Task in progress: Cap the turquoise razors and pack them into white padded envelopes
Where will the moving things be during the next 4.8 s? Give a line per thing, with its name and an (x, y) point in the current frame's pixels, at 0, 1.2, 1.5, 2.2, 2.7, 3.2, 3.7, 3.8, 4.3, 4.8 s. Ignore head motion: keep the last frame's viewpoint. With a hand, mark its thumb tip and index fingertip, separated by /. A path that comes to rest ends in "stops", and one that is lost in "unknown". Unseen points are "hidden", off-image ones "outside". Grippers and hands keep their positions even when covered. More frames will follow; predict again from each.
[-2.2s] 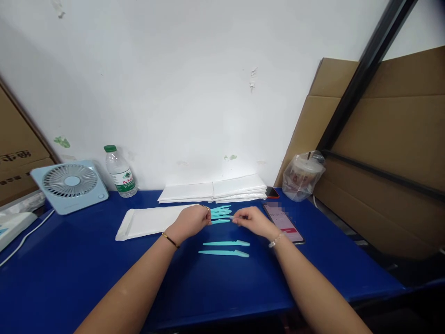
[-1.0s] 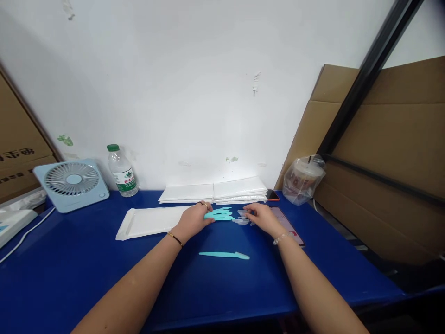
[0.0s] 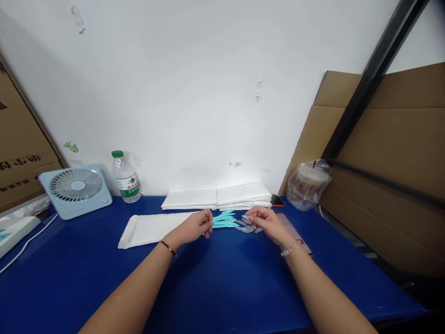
turquoise razor: (220, 219) (227, 223) (229, 233) (226, 260) stops
turquoise razor: hidden hidden hidden (221, 223) (221, 221) (225, 220) (228, 246) stops
turquoise razor: hidden hidden hidden hidden hidden hidden hidden (222, 227) (223, 228) (227, 237)
clear razor cap: (245, 218) (240, 224) (237, 232) (245, 262) stops
clear razor cap: hidden hidden hidden (240, 228) (244, 215) (241, 217) (244, 246) stops
left hand: (215, 222)/(213, 225) (220, 223)/(218, 231) (223, 234)/(223, 243) (212, 224)/(212, 223) (213, 220)/(211, 221) (217, 221)/(214, 223) (221, 241)/(219, 239) (217, 231)/(217, 227) (212, 229)/(212, 231) (220, 236)/(218, 238)
right hand: (250, 217)/(247, 214) (243, 221)/(241, 220) (240, 229)/(239, 228) (242, 228)/(242, 230) (247, 217)/(245, 214) (245, 215)/(242, 218) (246, 228)/(247, 229) (249, 232)/(251, 232) (244, 227)/(245, 228) (239, 236)/(239, 236)

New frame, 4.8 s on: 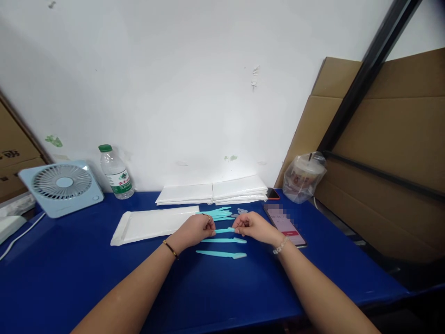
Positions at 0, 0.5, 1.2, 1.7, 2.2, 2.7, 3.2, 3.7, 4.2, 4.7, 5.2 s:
turquoise razor: hidden (213, 217) (220, 220) (221, 220) (218, 243) (221, 249) stops
left hand: (215, 231)/(212, 233) (206, 219)/(206, 216) (213, 218)/(210, 220) (213, 219)/(210, 220) (215, 227)/(213, 228) (210, 222)/(208, 225) (210, 222)/(208, 225) (209, 222)/(208, 226) (216, 229)/(213, 232) (209, 220)/(208, 221) (207, 216)/(206, 222)
right hand: (234, 230)/(234, 230) (260, 223)/(255, 220) (244, 214)/(241, 215) (240, 216)/(238, 216) (245, 220)/(242, 221) (244, 227)/(244, 226) (243, 228)/(242, 225) (240, 225)/(241, 225) (234, 232)/(235, 232) (238, 216)/(238, 218) (242, 215)/(242, 218)

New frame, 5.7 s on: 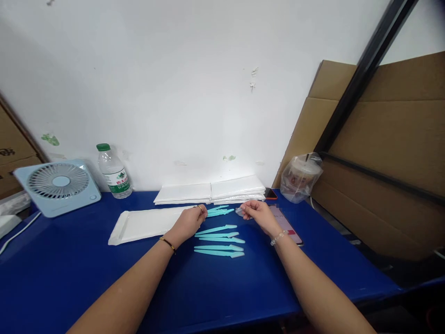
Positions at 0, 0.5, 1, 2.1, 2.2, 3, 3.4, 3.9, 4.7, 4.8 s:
turquoise razor: (217, 212) (219, 218) (217, 228) (217, 228) (217, 228) (217, 228) hidden hidden hidden hidden
turquoise razor: hidden hidden (212, 214) (219, 213) (219, 213) (221, 218) (215, 237) stops
left hand: (205, 214)/(205, 219) (209, 218)/(209, 223) (205, 217)/(207, 213) (210, 215)/(207, 218) (210, 215)/(207, 218) (211, 220)/(208, 223) (207, 219)/(209, 218) (208, 214)/(206, 219) stops
right hand: (242, 206)/(241, 209) (235, 212)/(234, 216) (253, 219)/(251, 218) (247, 203)/(249, 205) (247, 204)/(248, 204) (239, 212)/(239, 215) (245, 211)/(244, 211) (240, 213)/(239, 216) (238, 207)/(235, 210) (240, 207)/(237, 206)

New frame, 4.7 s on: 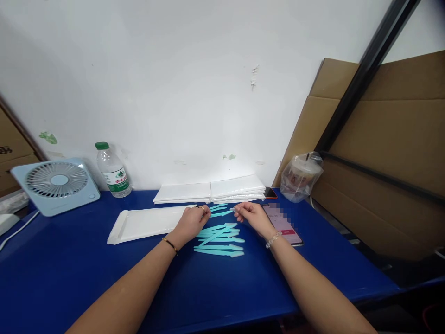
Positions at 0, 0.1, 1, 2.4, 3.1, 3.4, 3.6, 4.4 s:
turquoise razor: (219, 214) (219, 215) (219, 227) (219, 227) (219, 227) hidden hidden hidden
turquoise razor: hidden hidden (216, 209) (218, 208) (219, 210) (220, 225) stops
left hand: (210, 213)/(209, 219) (209, 213)/(208, 219) (209, 216)/(211, 216) (207, 210)/(206, 209) stops

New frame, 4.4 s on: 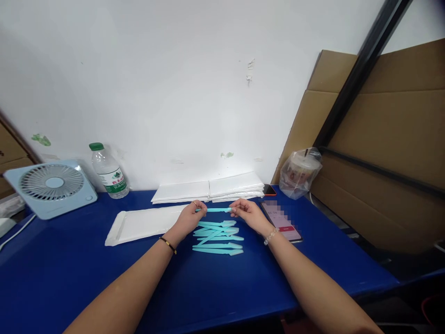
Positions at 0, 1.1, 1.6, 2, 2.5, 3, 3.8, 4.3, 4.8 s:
white padded envelope: (149, 224) (149, 224) (149, 224) (149, 224) (147, 227) (196, 217) (202, 221) (200, 220) (190, 218)
bunch of capped turquoise razors: hidden (226, 229) (217, 221) (232, 218) (241, 208) (252, 198) (248, 198) (234, 185) (205, 180)
left hand: (206, 209)/(205, 211) (219, 237)/(221, 231) (230, 233)/(222, 234) (222, 253)/(227, 232) (182, 225)/(195, 221) (170, 205)/(167, 193) (207, 231)/(211, 200) (214, 222)/(208, 191) (200, 220)/(193, 186)
right hand: (233, 209)/(231, 208) (232, 235)/(227, 229) (214, 214)/(209, 199) (222, 212)/(224, 223) (237, 193)/(238, 193) (252, 186)/(253, 191) (248, 187)/(247, 194) (217, 187)/(216, 182) (207, 150)/(195, 155)

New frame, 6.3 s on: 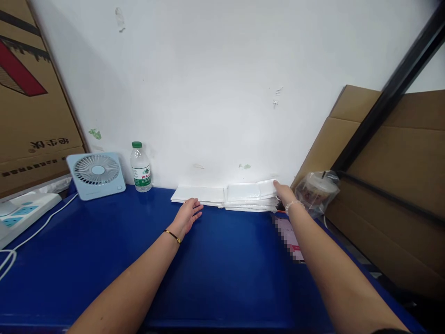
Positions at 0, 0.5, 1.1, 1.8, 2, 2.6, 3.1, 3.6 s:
white padded envelope: (198, 193) (199, 193) (196, 197) (184, 189) (171, 183) (174, 213) (173, 219) (173, 219)
bunch of turquoise razors: hidden hidden hidden (221, 225) (218, 229) (221, 236) (236, 241) (231, 244)
left hand: (198, 198)/(197, 199) (196, 203)/(195, 203) (203, 198)/(197, 188) (190, 185)/(184, 178) (181, 180)/(178, 172) (192, 214)/(192, 197) (229, 248)/(233, 237) (226, 223)/(222, 226)
right hand: (274, 180)/(272, 188) (218, 202)/(216, 195) (218, 239)/(226, 206) (221, 230)/(218, 223) (225, 235)/(220, 225) (236, 242)/(227, 226) (245, 238)/(243, 235) (244, 229)/(245, 224)

